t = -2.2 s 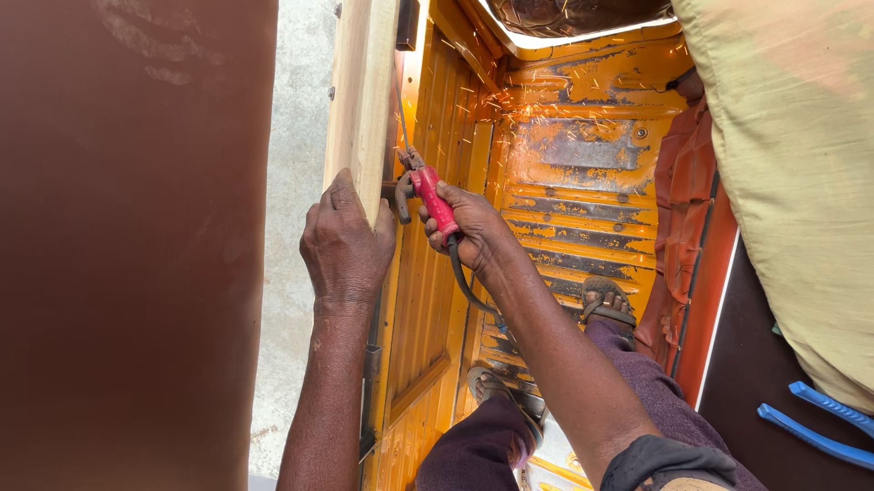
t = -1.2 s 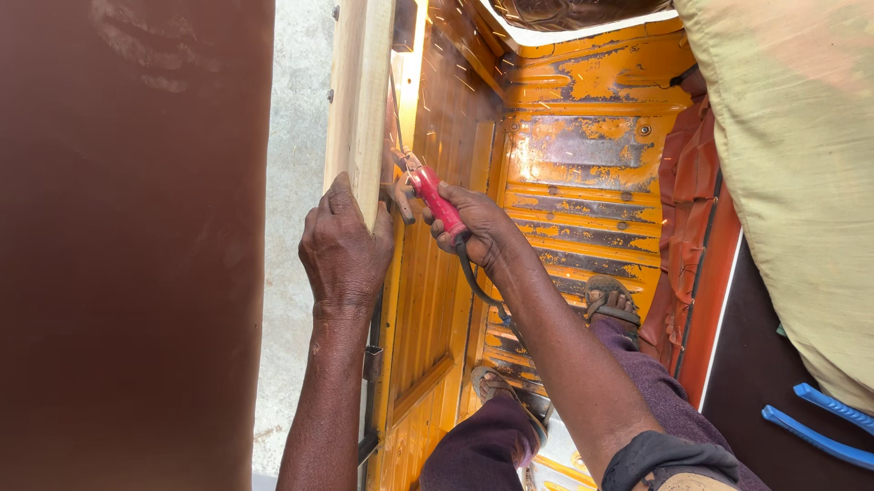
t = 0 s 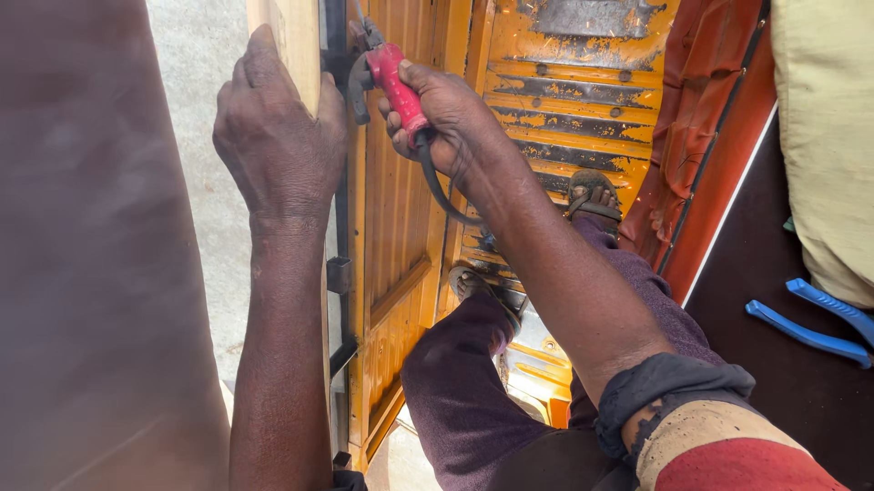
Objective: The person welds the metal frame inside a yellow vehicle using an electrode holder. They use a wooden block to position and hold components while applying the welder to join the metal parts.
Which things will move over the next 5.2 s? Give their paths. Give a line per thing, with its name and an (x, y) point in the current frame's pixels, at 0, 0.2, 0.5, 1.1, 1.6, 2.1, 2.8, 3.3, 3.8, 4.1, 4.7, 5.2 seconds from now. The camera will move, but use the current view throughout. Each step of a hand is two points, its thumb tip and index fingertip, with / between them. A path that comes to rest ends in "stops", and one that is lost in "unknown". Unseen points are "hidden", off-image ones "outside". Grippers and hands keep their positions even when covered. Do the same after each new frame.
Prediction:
red welding electrode holder: (396, 85) (383, 77) (377, 57) (370, 49) (379, 52) (512, 8) (399, 78) (389, 74) (401, 84) (409, 89) (402, 94) (398, 77)
left hand: (319, 83)/(256, 28) (322, 81)/(253, 25) (315, 79)/(246, 20) (310, 68)/(240, 13) (317, 81)/(248, 28) (314, 74)/(247, 20) (319, 78)/(249, 28) (316, 80)/(244, 28) (312, 81)/(243, 26) (311, 77)/(240, 22) stops
right hand: (407, 60)/(388, 80) (396, 47)/(377, 71) (395, 32)/(368, 49) (384, 21)/(364, 41) (383, 51)/(377, 57) (503, 27)/(514, 18) (412, 58)/(397, 75) (401, 50)/(390, 72) (413, 60)/(397, 72) (419, 66)/(406, 80) (412, 69)/(393, 88) (410, 56)/(396, 76)

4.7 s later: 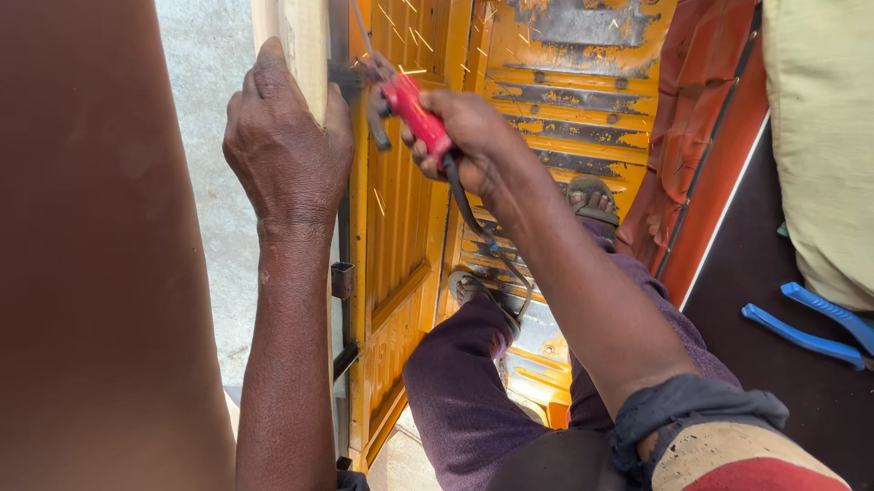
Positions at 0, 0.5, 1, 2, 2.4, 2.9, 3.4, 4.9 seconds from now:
red welding electrode holder: (414, 110) (410, 94) (402, 87) (391, 61) (388, 67) (389, 60) (392, 58) (396, 70)
left hand: (327, 89)/(265, 39) (327, 89)/(265, 35) (332, 94)/(273, 42) (329, 77)/(265, 24) (330, 74)/(265, 21) (328, 76)/(266, 22) (332, 79)/(268, 21) (338, 90)/(274, 33)
right hand: (424, 87)/(405, 104) (422, 75)/(408, 93) (416, 64)/(401, 82) (406, 40)/(388, 57) (402, 44)/(385, 60) (404, 39)/(383, 53) (407, 37)/(389, 50) (414, 53)/(397, 66)

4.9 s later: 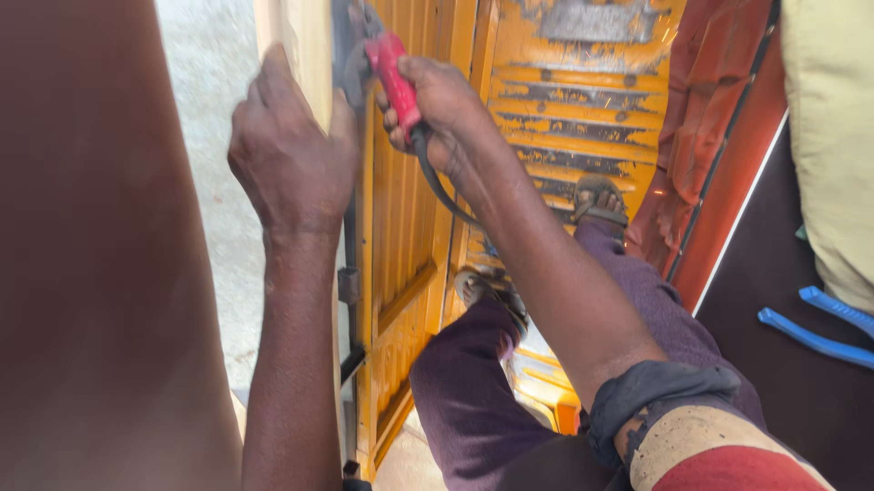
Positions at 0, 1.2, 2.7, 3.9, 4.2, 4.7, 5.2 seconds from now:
red welding electrode holder: (392, 76) (386, 66) (391, 69) (407, 87) (402, 80) (401, 79) (389, 71)

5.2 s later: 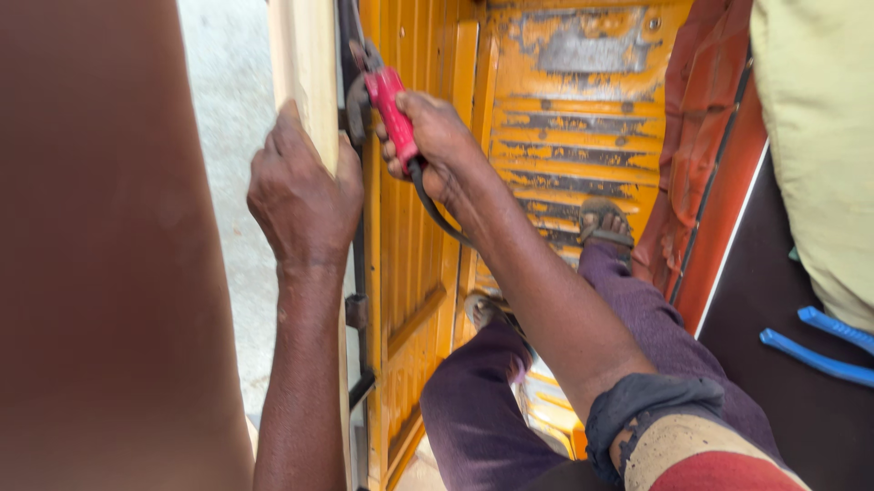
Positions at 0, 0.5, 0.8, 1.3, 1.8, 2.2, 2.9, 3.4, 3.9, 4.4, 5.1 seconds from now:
red welding electrode holder: (392, 110) (391, 107) (404, 100) (430, 146) (420, 141) (399, 122) (437, 72) (439, 139) (410, 121) (404, 113) (402, 104)
right hand: (404, 93)/(390, 102) (401, 85)/(385, 96) (415, 96)/(404, 86) (437, 132)/(414, 137) (430, 122)/(411, 125) (409, 102)/(395, 109) (450, 97)/(439, 99) (452, 124)/(428, 126) (421, 98)/(405, 111) (416, 93)/(402, 106) (416, 81)/(387, 92)

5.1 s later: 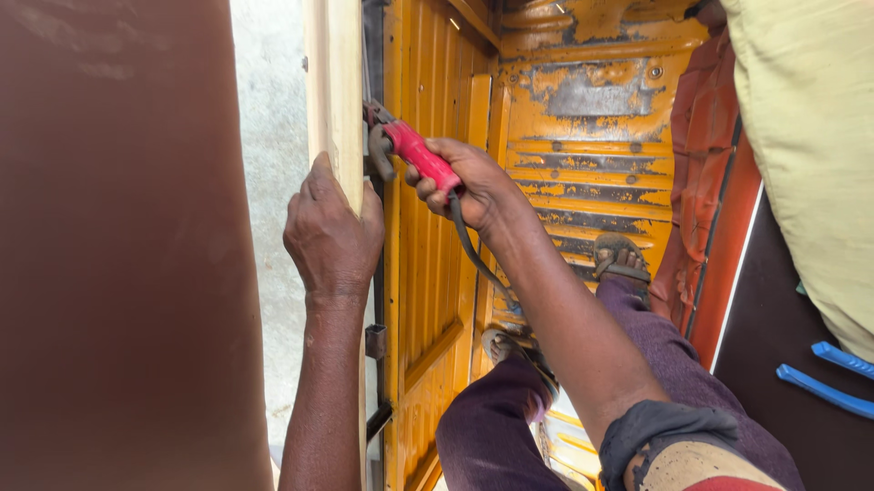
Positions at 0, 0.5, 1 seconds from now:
red welding electrode holder: (418, 155) (531, 174) (520, 160)
left hand: (362, 187)/(317, 154) (341, 194)/(294, 164) (357, 197)/(313, 166)
right hand: (429, 136)/(405, 146) (519, 180)/(539, 169) (494, 184)/(509, 172)

